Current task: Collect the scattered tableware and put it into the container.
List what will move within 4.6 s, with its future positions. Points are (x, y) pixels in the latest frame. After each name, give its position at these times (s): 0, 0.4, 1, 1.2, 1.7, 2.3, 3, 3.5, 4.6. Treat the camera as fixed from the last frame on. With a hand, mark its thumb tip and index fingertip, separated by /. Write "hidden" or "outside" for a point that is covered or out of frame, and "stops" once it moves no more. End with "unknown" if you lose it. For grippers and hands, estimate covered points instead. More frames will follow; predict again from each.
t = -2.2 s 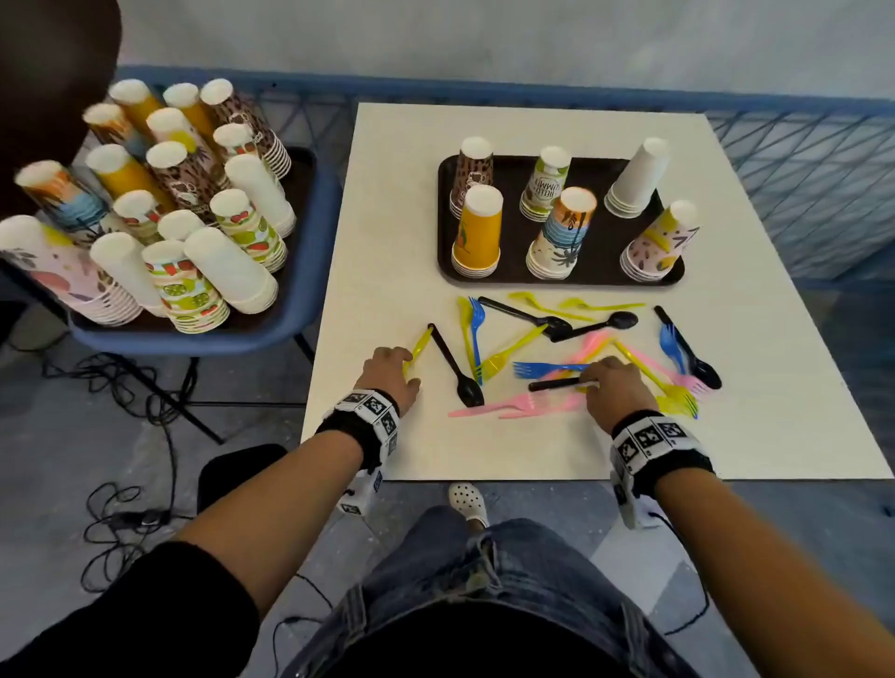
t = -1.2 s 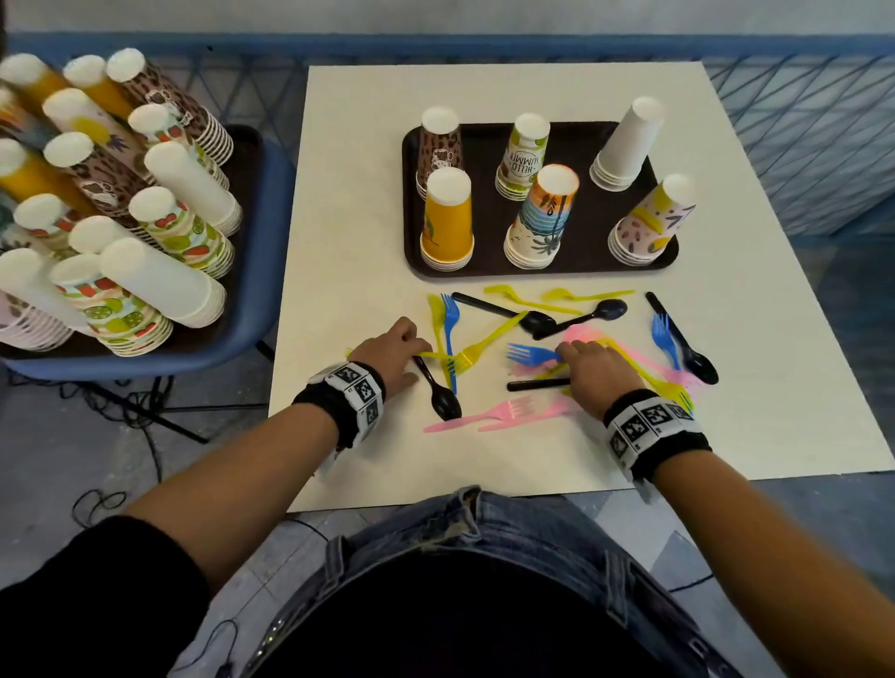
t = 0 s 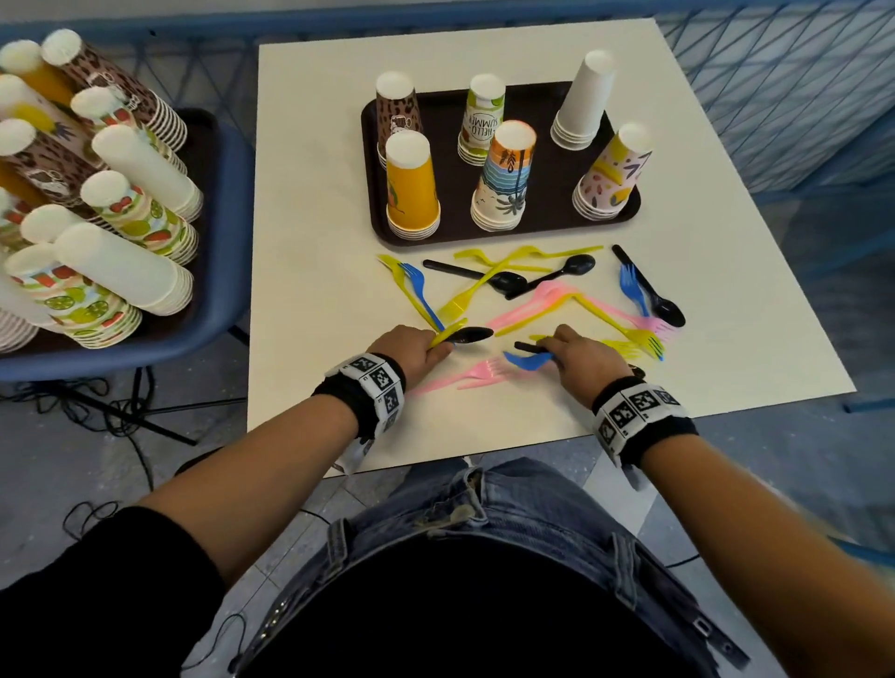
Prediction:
bunch of plastic cutlery with pink forks: (456, 335) (465, 365) (427, 312) (425, 299) (426, 306) (405, 325) (371, 281) (382, 324) (480, 291)
bunch of plastic cutlery with blue forks: (534, 355) (522, 375) (552, 353) (565, 343) (556, 347) (530, 340) (511, 315) (502, 329) (598, 343)
left hand: (449, 345)/(422, 356) (454, 381)/(445, 362) (421, 318)/(402, 315) (415, 306)/(414, 282) (398, 304)/(403, 299) (366, 313)/(378, 308) (379, 295)/(352, 297) (362, 344)/(354, 343) (463, 314)/(447, 299)
right hand: (556, 358)/(540, 345) (531, 379)/(525, 367) (562, 352)/(573, 342) (575, 347)/(579, 340) (583, 346)/(570, 342) (542, 338)/(537, 329) (528, 317)/(520, 313) (526, 319)/(520, 317) (612, 350)/(611, 350)

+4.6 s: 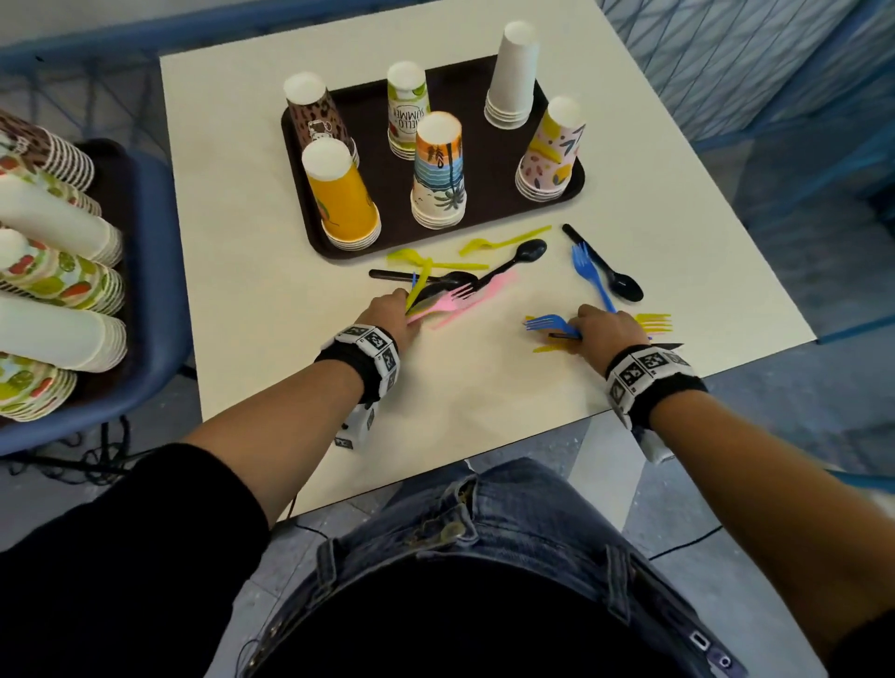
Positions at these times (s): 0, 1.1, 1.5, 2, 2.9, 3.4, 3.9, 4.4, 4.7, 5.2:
bunch of plastic cutlery with pink forks: (432, 294) (454, 304) (489, 306) (495, 316) (437, 279) (439, 269) (422, 282) (404, 294) (395, 292) (216, 395)
bunch of plastic cutlery with blue forks: (559, 330) (575, 281) (575, 286) (575, 282) (582, 261) (519, 267) (504, 269) (496, 267) (495, 265) (320, 330)
left hand: (417, 321)/(400, 307) (446, 318)/(434, 308) (467, 318)/(464, 301) (456, 325)/(459, 314) (411, 297)/(405, 284) (412, 281)/(411, 268) (389, 305)/(391, 284) (385, 323)/(377, 310) (383, 321)/(374, 320) (229, 425)/(222, 419)
right hand: (573, 336)/(573, 334) (582, 301)/(590, 295) (586, 304)/(590, 299) (608, 296)/(597, 286) (606, 275)/(607, 273) (530, 261)/(518, 255) (529, 255)/(516, 254) (525, 254)/(510, 250) (531, 261)/(516, 259) (347, 339)/(349, 334)

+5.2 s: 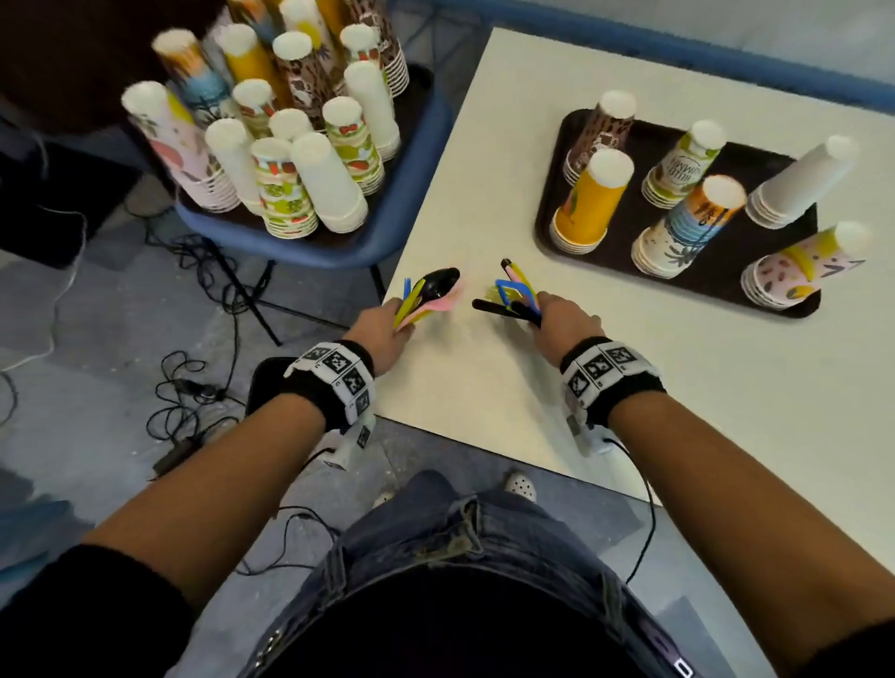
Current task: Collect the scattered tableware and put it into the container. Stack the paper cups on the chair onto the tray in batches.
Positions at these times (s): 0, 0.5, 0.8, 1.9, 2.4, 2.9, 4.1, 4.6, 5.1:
bunch of plastic cutlery with pink forks: (424, 296) (306, 320) (235, 328) (291, 420) (304, 414) stops
bunch of plastic cutlery with blue forks: (515, 296) (382, 296) (307, 290) (316, 390) (318, 407) stops
fruit-print paper cup stack: (282, 189) (282, 189) (282, 189) (282, 189) (282, 189) (282, 189) (292, 187) (285, 187) (420, 187)
white paper cup stack: (329, 182) (329, 182) (329, 182) (329, 182) (329, 182) (329, 182) (339, 184) (348, 182) (526, 195)
left hand: (411, 324)/(403, 318) (280, 347)/(282, 336) (225, 341)/(229, 341) (278, 425)/(281, 428) (263, 399)/(267, 402) (213, 356)/(214, 350) (311, 218)/(267, 188) (307, 218)/(271, 190) (431, 247)/(413, 174)
right hand: (532, 316)/(532, 314) (388, 308)/(385, 301) (315, 288)/(309, 277) (287, 396)/(301, 396) (294, 379)/(302, 376) (228, 341)/(231, 339) (310, 213)/(349, 175) (325, 215)/(362, 172) (479, 221)/(551, 184)

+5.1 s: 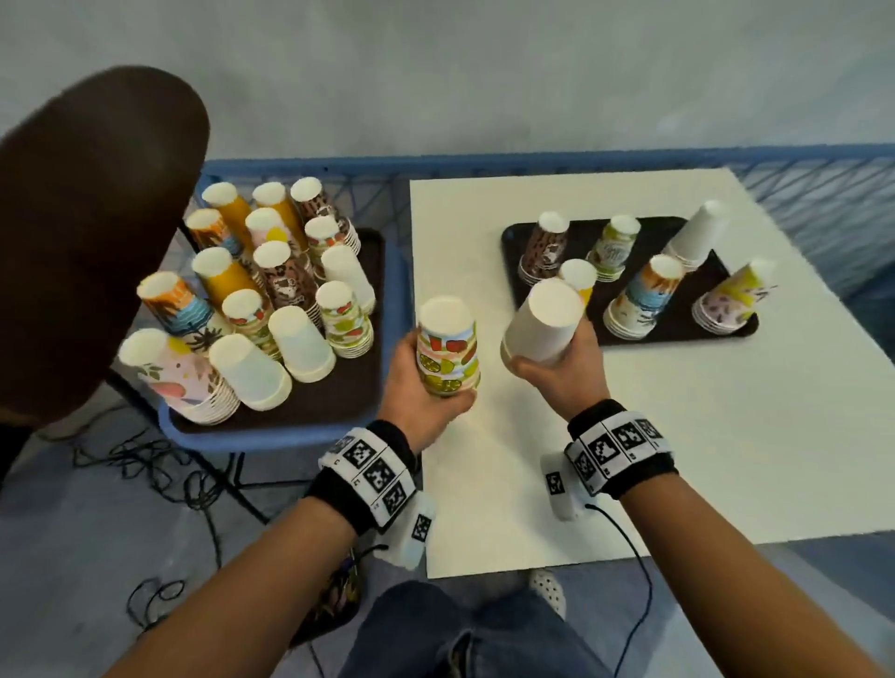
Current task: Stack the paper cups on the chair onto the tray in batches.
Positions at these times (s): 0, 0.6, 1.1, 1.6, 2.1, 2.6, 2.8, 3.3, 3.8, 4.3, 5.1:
fruit-print paper cup stack: (447, 345) (637, 275) (607, 208) (603, 213) (613, 235) stops
white paper cup stack: (543, 324) (794, 265) (791, 195) (720, 193) (699, 226) stops
white paper cup stack: (301, 343) (301, 343) (301, 343) (301, 343) (301, 343) (301, 343) (301, 343) (301, 343) (301, 343) (309, 344) (330, 354)
left hand: (485, 397)/(438, 336) (694, 307)/(648, 263) (657, 229)/(614, 198) (644, 232)/(605, 201) (641, 226)/(613, 204) (656, 206)/(631, 188) (678, 197)/(658, 189) (434, 286)/(416, 276) (295, 328)/(270, 297) (323, 334)/(280, 314) (352, 363)/(309, 338)
right hand: (513, 358)/(556, 309) (789, 285)/(823, 251) (786, 213)/(817, 183) (729, 207)/(738, 179) (716, 218)/(717, 192) (757, 193)/(762, 169) (751, 179)/(746, 160) (497, 279)/(484, 265) (337, 325)/(344, 287) (331, 346)/(350, 303) (346, 347)/(360, 304)

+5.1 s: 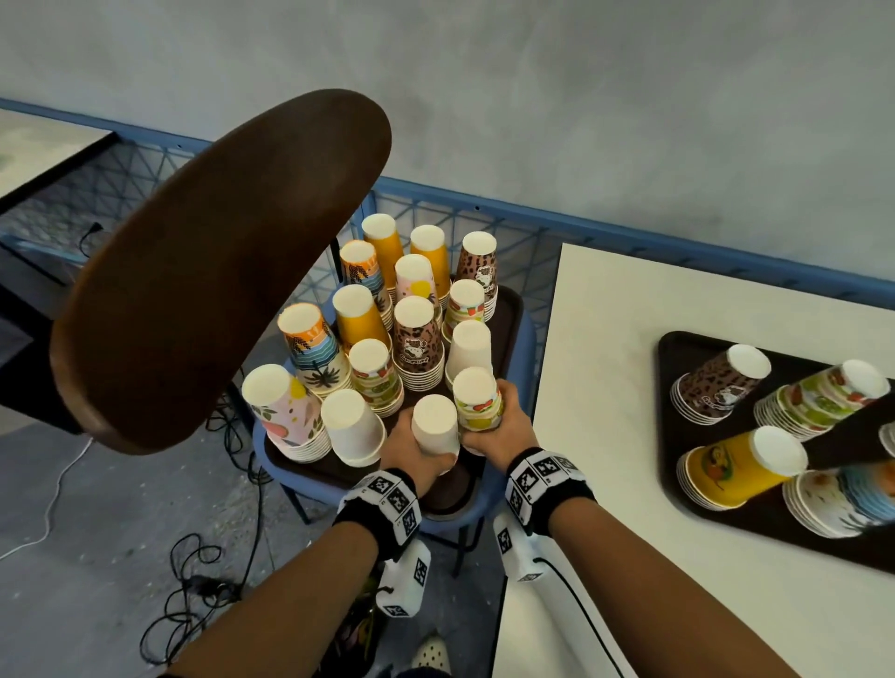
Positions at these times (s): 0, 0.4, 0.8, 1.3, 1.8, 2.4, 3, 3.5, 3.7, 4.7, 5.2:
white paper cup stack: (435, 429) (465, 412) (659, 434) (875, 449) (858, 355) (868, 376) outside outside outside stops
fruit-print paper cup stack: (477, 401) (546, 399) (794, 443) outside outside (852, 375) stops
left hand: (459, 456)/(420, 406) (499, 449)/(455, 389) (729, 499)/(674, 420) outside outside/(879, 339) outside/(894, 359) outside unknown
right hand: (458, 436)/(485, 387) (522, 438)/(559, 384) (763, 485)/(828, 425) outside outside outside outside unknown

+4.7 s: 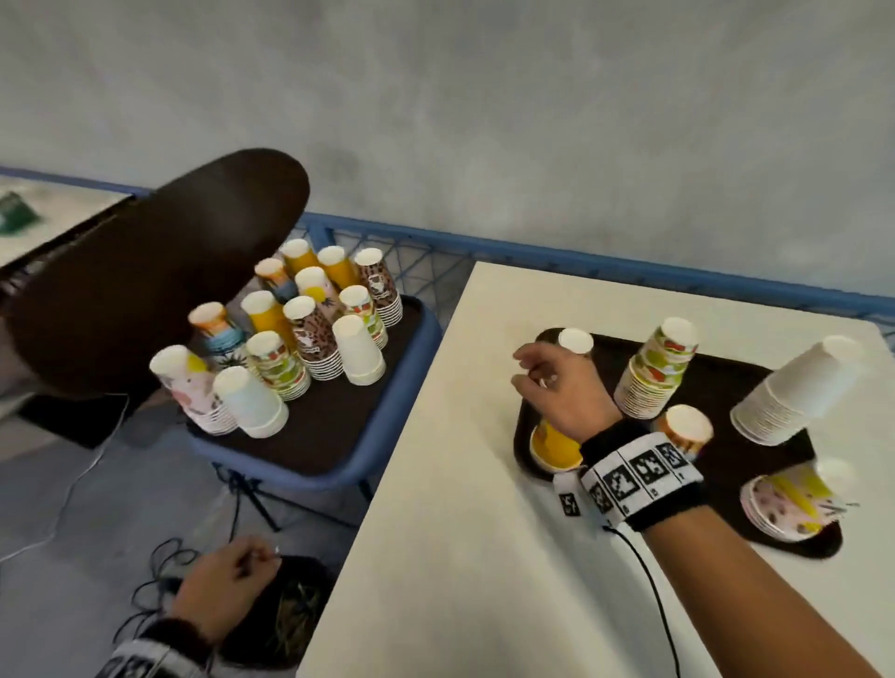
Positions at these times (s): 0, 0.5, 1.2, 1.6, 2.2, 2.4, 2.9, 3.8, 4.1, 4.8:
white paper cup stack: (250, 401) (273, 411) (326, 424) (322, 410) (349, 360) (421, 363) (683, 395) (845, 295) (855, 335) (841, 356)
white paper cup stack: (358, 350) (358, 350) (352, 349) (355, 348) (411, 331) (491, 334) (887, 381) (830, 370) (841, 378) hidden

